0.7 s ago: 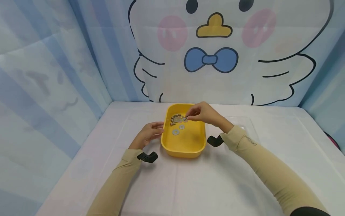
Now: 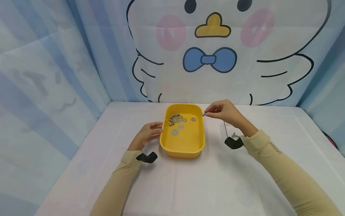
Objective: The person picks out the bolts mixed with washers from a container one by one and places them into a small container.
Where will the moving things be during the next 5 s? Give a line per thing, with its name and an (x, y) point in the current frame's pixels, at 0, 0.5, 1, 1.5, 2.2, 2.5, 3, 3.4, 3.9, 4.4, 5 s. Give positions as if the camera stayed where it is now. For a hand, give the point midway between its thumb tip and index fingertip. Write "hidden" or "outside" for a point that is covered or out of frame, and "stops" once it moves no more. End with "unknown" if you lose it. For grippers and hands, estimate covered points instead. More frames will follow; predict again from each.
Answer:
small silver bolt: (204, 114) (216, 115) (226, 117) (234, 117) (239, 120) (239, 124) (234, 134) stops
right hand: (206, 114) (217, 115) (228, 118) (237, 117) (240, 119) (239, 120) (236, 120) (234, 118) (230, 115) (224, 112) (211, 108)

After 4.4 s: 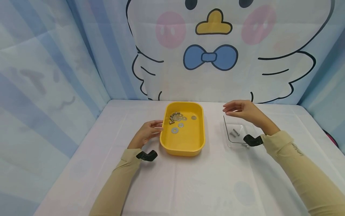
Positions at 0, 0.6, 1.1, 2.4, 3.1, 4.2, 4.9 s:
right hand: (225, 110) (212, 106) (203, 102) (188, 107) (182, 110) (175, 117) (174, 119)

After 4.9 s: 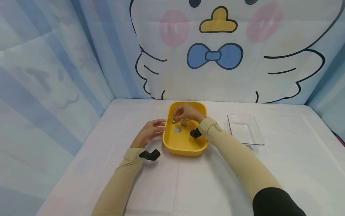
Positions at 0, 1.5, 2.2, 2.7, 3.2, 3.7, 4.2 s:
right hand: (177, 118) (176, 121) (177, 122) (176, 121) (177, 123) stops

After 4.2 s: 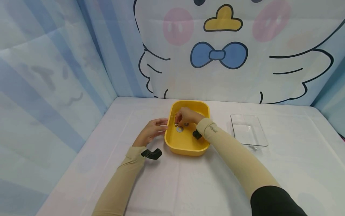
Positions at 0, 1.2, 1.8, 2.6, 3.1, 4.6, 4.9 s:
small silver bolt: (176, 125) (177, 125) (176, 124) (175, 123) (173, 121) (179, 109) (184, 108)
right hand: (178, 125) (179, 125) (179, 124) (178, 123) (177, 121) (182, 109) (186, 108)

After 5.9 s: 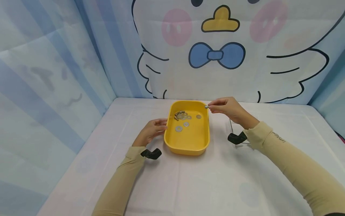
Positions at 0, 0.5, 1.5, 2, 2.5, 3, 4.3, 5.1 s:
small silver bolt: (207, 107) (222, 110) (246, 115) (250, 120) (250, 124) (243, 141) stops
right hand: (209, 106) (223, 109) (248, 115) (251, 119) (250, 122) (250, 121) (224, 108) (198, 107)

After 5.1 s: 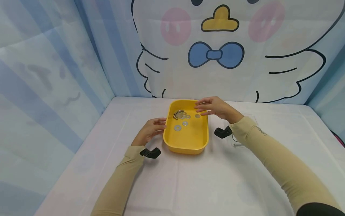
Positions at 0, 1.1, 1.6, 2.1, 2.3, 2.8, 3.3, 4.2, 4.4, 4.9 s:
right hand: (197, 106) (182, 110) (179, 113) (178, 114) (177, 114) (176, 115) (174, 115) (172, 115) (172, 114) (175, 112)

